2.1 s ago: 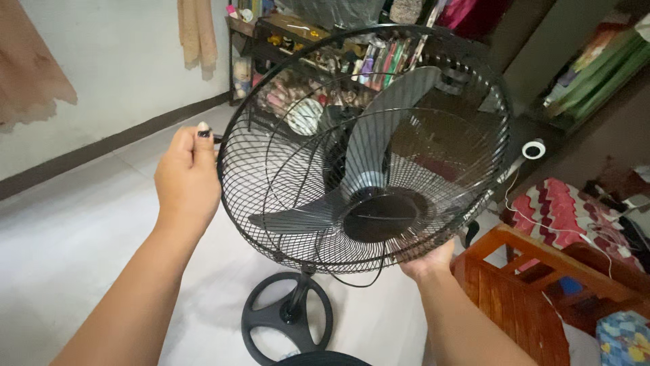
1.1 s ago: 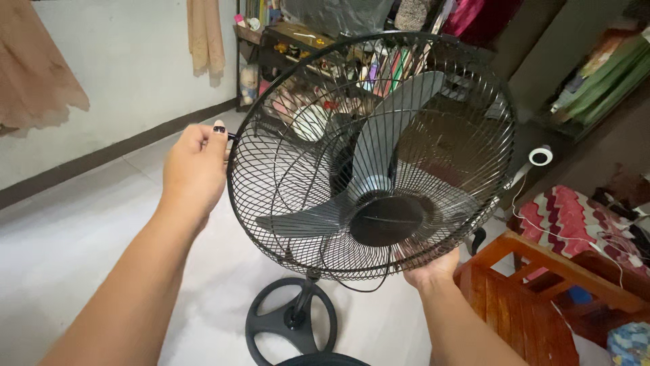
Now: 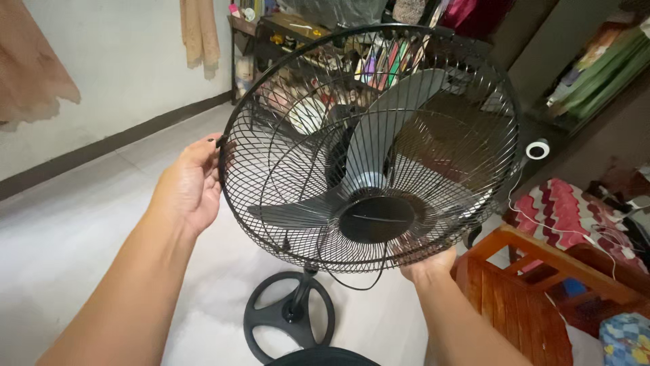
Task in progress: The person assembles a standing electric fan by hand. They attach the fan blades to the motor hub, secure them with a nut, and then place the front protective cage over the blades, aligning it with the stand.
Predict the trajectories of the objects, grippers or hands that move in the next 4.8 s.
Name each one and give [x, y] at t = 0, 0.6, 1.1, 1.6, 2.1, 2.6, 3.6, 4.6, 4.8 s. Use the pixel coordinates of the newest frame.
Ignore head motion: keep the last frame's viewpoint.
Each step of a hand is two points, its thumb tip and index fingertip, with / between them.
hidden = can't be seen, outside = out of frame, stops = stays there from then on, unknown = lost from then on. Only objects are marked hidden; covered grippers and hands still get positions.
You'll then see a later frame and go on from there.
black standing electric fan: [364, 169] [363, 172] [364, 169] [363, 175] [354, 176] [348, 175] [354, 176] [346, 173] [345, 173]
left hand: [212, 145]/[222, 138] [220, 143]/[237, 149] [224, 136]/[243, 139] [248, 251]/[266, 255] [270, 251]/[277, 245] [266, 256]/[272, 251] [273, 255]/[278, 250] [276, 259]/[278, 252] [279, 256]/[279, 252]
right hand: [446, 235]/[420, 214] [444, 233]/[417, 214] [444, 243]/[418, 220] [457, 229]/[427, 221] [521, 54]/[518, 71] [423, 43]/[424, 47] [499, 49]/[491, 40] [523, 108]/[496, 123] [523, 111]/[492, 124]

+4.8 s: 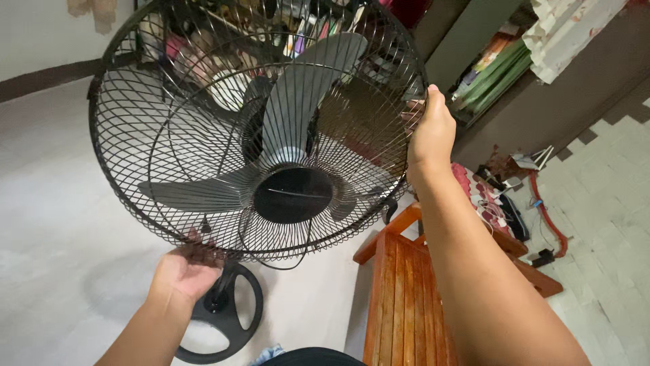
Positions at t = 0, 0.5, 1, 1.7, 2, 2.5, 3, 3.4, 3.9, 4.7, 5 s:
black standing electric fan: [269, 145] [275, 147] [272, 150] [271, 151] [273, 149] [277, 147] [286, 147] [287, 148] [279, 149] [281, 159] [288, 160]
left hand: [195, 240]/[195, 236] [150, 230]/[175, 227] [157, 237]/[174, 233] [77, 140]/[80, 130] [147, 89]/[89, 63] [152, 84]/[98, 53] [227, 64]/[165, 11] [225, 66]/[162, 10] outside/[117, 14] [232, 113]/[241, 124] [295, 88]/[291, 93]
right hand: [436, 89]/[411, 101] [438, 96]/[413, 103] [438, 96]/[410, 105] [326, 225]/[304, 227] [330, 225]/[307, 224] [349, 216]/[322, 221] [346, 215]/[324, 222] [342, 222]/[326, 224] [385, 223]/[363, 227] [442, 186]/[428, 188] [397, 255]/[379, 253]

